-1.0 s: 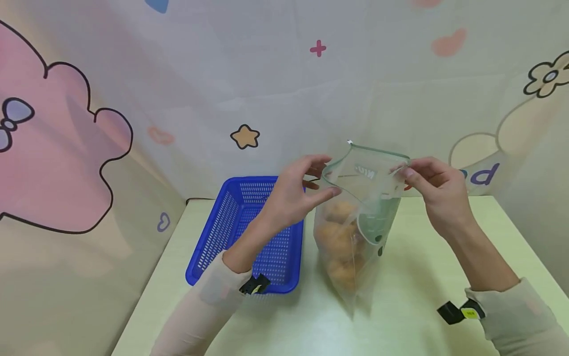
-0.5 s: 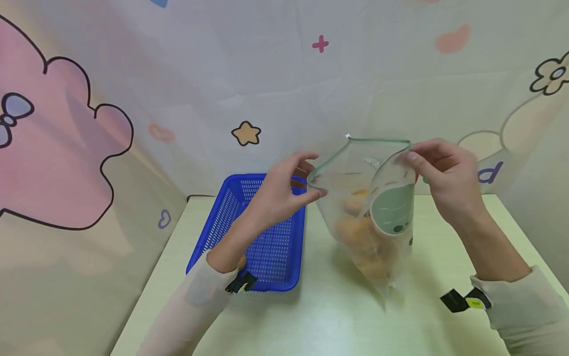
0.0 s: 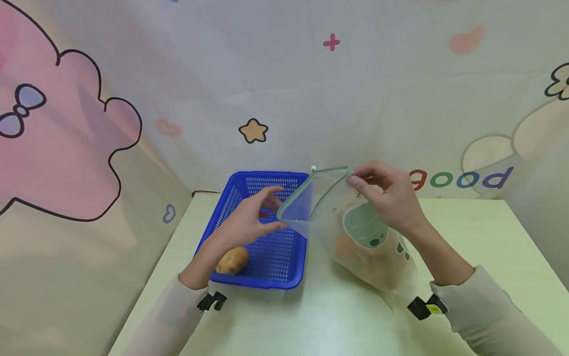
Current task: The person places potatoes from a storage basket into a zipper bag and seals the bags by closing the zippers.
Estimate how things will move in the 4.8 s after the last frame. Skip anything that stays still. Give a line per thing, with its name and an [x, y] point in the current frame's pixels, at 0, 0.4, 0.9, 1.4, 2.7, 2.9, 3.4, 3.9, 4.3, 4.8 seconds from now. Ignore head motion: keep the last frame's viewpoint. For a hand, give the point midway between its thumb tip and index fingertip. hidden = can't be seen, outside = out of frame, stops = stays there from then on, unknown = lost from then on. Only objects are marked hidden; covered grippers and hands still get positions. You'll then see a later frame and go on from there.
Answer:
clear zipper bag of potatoes with green seal: [360, 232] [357, 231] [354, 232] [355, 232] [356, 233] [355, 233] [356, 223] [366, 220] stops
yellow-brown potato: [232, 261] [232, 261] [237, 255] [247, 233] [320, 222] hidden hidden hidden hidden hidden
left hand: [287, 206] [260, 236] [251, 251] [261, 227] [309, 182] [298, 199] [305, 199] [334, 186] [342, 185] [325, 162]
right hand: [349, 181] [344, 184] [343, 185] [346, 183] [350, 181] [352, 183] [374, 175] [411, 169] [391, 212] [394, 207]

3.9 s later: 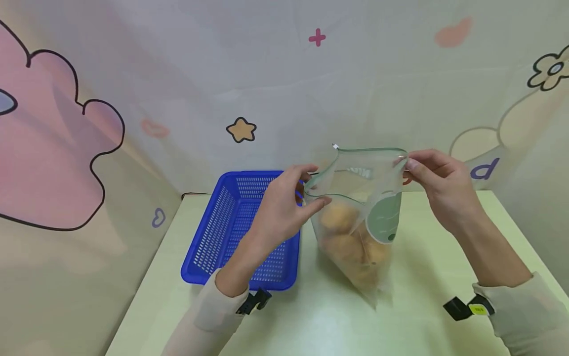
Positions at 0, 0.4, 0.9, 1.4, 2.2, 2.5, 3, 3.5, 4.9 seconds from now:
clear zipper bag of potatoes with green seal: [357, 218] [358, 218] [357, 216] [380, 200] [386, 225] [387, 233] [370, 226] [387, 235] [380, 224]
left hand: [324, 184] [332, 183] [315, 160] [322, 159] [340, 186] [343, 194] [317, 183] [322, 187] [348, 232]
right hand: [400, 164] [381, 209] [384, 203] [447, 163] [354, 178] [348, 191] [412, 189] [458, 192] [407, 244]

